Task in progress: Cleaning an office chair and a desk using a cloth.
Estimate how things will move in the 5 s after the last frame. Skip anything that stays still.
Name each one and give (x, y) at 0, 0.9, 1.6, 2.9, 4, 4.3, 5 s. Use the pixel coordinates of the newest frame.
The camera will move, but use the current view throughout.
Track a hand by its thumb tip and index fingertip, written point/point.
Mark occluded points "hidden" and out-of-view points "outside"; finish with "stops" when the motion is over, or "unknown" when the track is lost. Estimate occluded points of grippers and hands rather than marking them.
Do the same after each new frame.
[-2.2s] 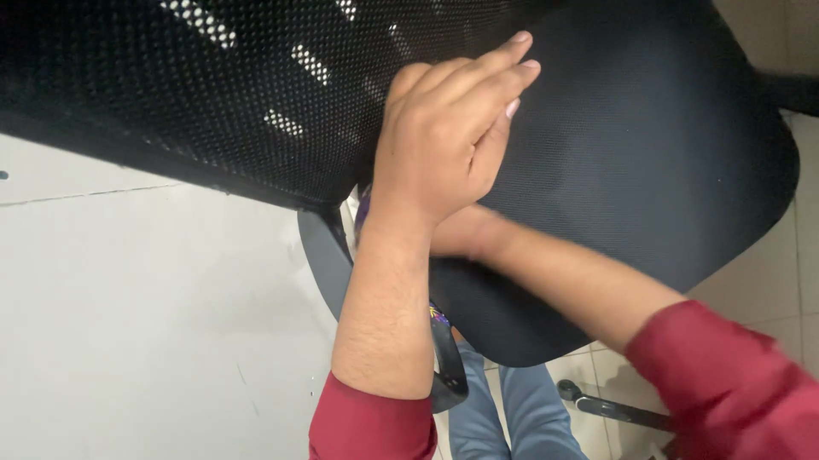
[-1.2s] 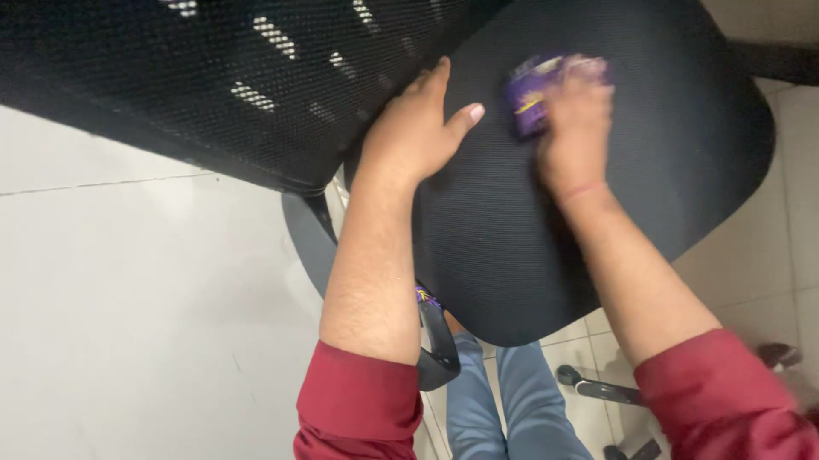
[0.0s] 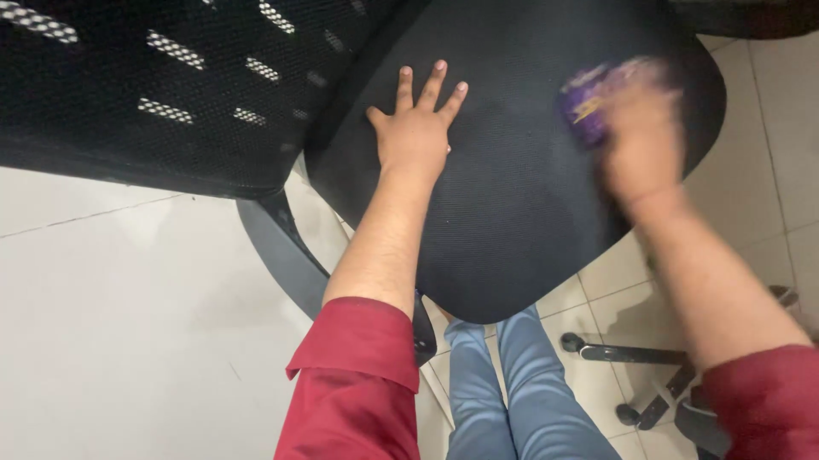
black mesh-back office chair: (448, 134) (443, 122) (396, 88) (411, 58) (412, 93) (412, 87) (391, 87)
purple patterned cleaning cloth: (599, 100) (549, 162) (497, 166) (633, 139) (543, 86) (471, 180) (400, 241)
left hand: (444, 148)/(464, 83) (441, 157)/(466, 97) (447, 163)/(446, 107) (436, 148)/(438, 89) (457, 103)/(437, 78) (430, 89)/(421, 77) (435, 104)/(417, 91)
right hand: (615, 133)/(600, 94) (564, 195)/(567, 146) (518, 192)/(513, 153) (613, 154)/(618, 143) (556, 115)/(575, 84) (531, 214)/(513, 211) (434, 253)/(403, 251)

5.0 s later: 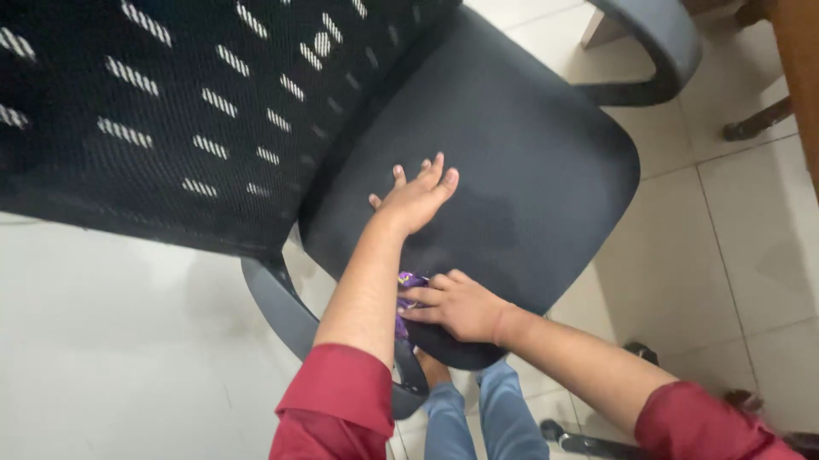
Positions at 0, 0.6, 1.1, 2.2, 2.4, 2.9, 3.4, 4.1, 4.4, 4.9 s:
black mesh-back office chair: (416, 153) (403, 155) (395, 151) (416, 128) (402, 122) (382, 125) (387, 120) (403, 112) (404, 110) (379, 120)
purple patterned cleaning cloth: (408, 298) (410, 299) outside outside outside (638, 114) (585, 76) (607, 81) (593, 83) (454, 175)
left hand: (456, 176)/(437, 157) (452, 185)/(430, 161) (446, 231)/(432, 173) (464, 210)/(420, 158) (466, 197)/(412, 159) (459, 186)/(400, 161) (461, 185)/(409, 153) (466, 181)/(417, 148) (469, 181)/(420, 148) (431, 182)/(400, 146)
right hand: (441, 313)/(411, 308) (445, 313)/(421, 309) (675, 16)/outside (639, 48)/(648, 6) (608, 37)/(602, 2) (617, 149)/(627, 131) (576, 119)/(580, 99) (611, 126)/(625, 96) (585, 135)/(587, 108) (465, 216)/(459, 193)

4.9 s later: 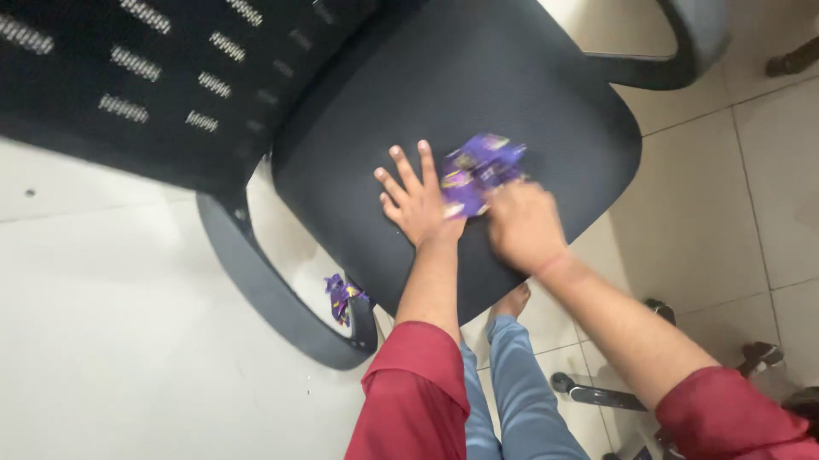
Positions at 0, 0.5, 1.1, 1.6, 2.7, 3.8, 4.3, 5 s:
black mesh-back office chair: (397, 115) (413, 149) (393, 161) (383, 149) (306, 171) (298, 188) (337, 155) (341, 145)
purple patterned cleaning cloth: (482, 172) (576, 91) (525, 171) (477, 246) (524, 181) (531, 209) (475, 304) (496, 266)
left hand: (455, 180)/(420, 143) (359, 228)/(337, 234) (377, 281)/(377, 266) (449, 272)/(439, 251) (444, 213)/(435, 213) (452, 278)/(438, 276) (483, 318)/(447, 311) (432, 284)/(389, 251)
right hand: (495, 217)/(488, 193) (561, 142)/(568, 120) (444, 293)/(423, 288) (500, 292)/(482, 273) (539, 204)/(543, 185) (555, 197)/(542, 184) (475, 294)/(458, 278) (498, 248)/(517, 224)

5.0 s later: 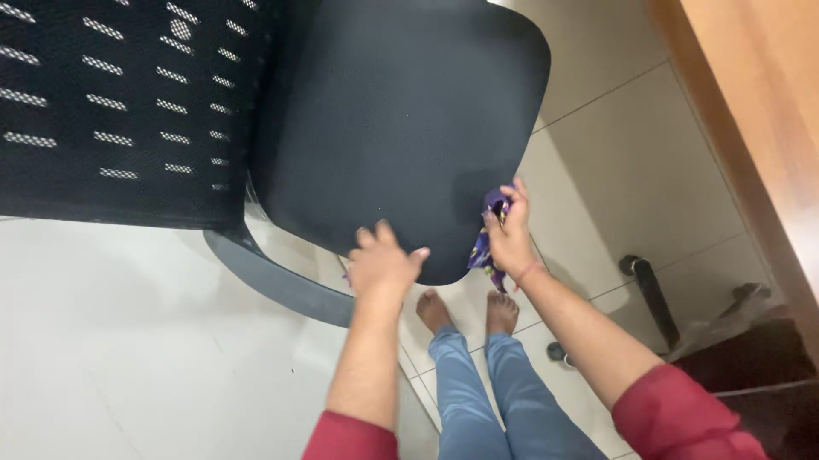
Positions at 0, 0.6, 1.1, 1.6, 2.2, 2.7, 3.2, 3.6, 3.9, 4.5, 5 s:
black mesh-back office chair: (320, 128) (323, 123) (344, 122) (339, 125) (328, 127) (292, 135) (295, 128) (307, 134) (313, 157) (305, 248) (358, 282)
purple patterned cleaning cloth: (490, 233) (516, 106) (504, 97) (377, 189) (418, 208) (464, 204) (516, 315) (516, 333) (461, 336) (470, 338) (511, 370)
left hand: (425, 254)/(380, 228) (459, 252)/(390, 217) (464, 259)/(399, 220) (469, 264)/(421, 226) (466, 239)/(405, 216) (460, 233)/(384, 219) (417, 275)/(397, 268) (413, 300)/(386, 293) (450, 293)/(435, 287) (137, 348)/outside (188, 418)/(107, 370)
right hand: (490, 215)/(505, 188) (503, 128)/(495, 85) (464, 124)/(448, 93) (365, 224)/(340, 222) (411, 241)/(386, 227) (463, 231)/(444, 197) (525, 312)/(523, 287) (523, 332)/(519, 309) (453, 364)/(448, 310) (481, 336)/(474, 314) (520, 379)/(515, 336)

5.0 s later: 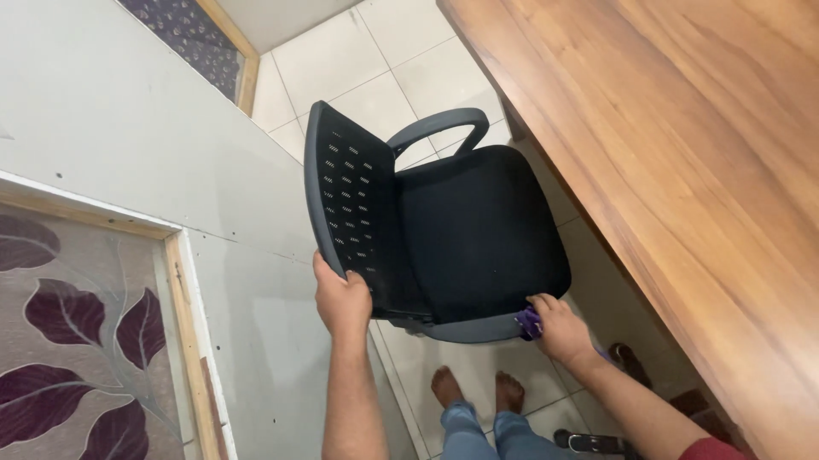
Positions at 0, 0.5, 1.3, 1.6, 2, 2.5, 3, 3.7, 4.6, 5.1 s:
black mesh-back office chair: (429, 230) (468, 209) (472, 166) (478, 157) (507, 148) (538, 163) (555, 153) (522, 103) (476, 56) (529, 62)
purple patterned cleaning cloth: (529, 323) (492, 294) (514, 230) (534, 219) (579, 209) (635, 204) (654, 175) (628, 82) (512, 72) (605, 105)
left hand: (351, 272)/(318, 244) (432, 266)/(383, 246) (486, 211)/(466, 173) (506, 198)/(486, 158) (551, 187)/(533, 144) (601, 182)/(586, 137) (629, 147)/(621, 99) (598, 114)/(573, 92) (523, 73)/(501, 63) (648, 110)/(629, 75)
right hand: (536, 330)/(527, 296) (479, 306)/(479, 274) (504, 229)/(491, 214) (521, 214)/(513, 202) (568, 205)/(558, 192) (627, 197)/(613, 187) (648, 170)/(643, 163) (619, 86)/(634, 71) (524, 66)/(532, 55) (608, 54)/(618, 69)

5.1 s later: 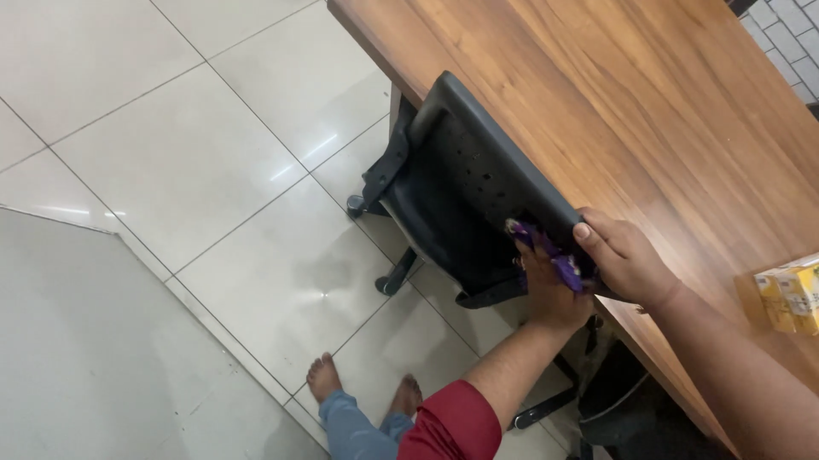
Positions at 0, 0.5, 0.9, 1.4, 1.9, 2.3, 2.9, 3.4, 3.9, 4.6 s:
black mesh-back office chair: (467, 198) (465, 204) (457, 191) (466, 183) (460, 175) (468, 171) (470, 173) (463, 176) stops
purple patterned cleaning cloth: (548, 254) (510, 231) (515, 247) (445, 150) (451, 205) (459, 212) (402, 206) (471, 270) (506, 261) (506, 266)
left hand: (595, 273)/(574, 229) (537, 236)/(486, 203) (548, 245)/(499, 209) (444, 144)/(439, 118) (471, 220)/(473, 205) (464, 219)/(440, 203) (401, 211)/(384, 201) (463, 275)/(456, 271) (537, 265)/(520, 252) (579, 252)/(576, 230)
right hand: (577, 227)/(579, 236) (561, 229)/(576, 243) (550, 212)/(556, 227) (541, 204)/(552, 224) (541, 198)/(552, 215) (540, 201)/(548, 203) (539, 204)/(547, 195) (543, 210)/(549, 199) (523, 210)/(529, 198) (527, 210)/(530, 196)

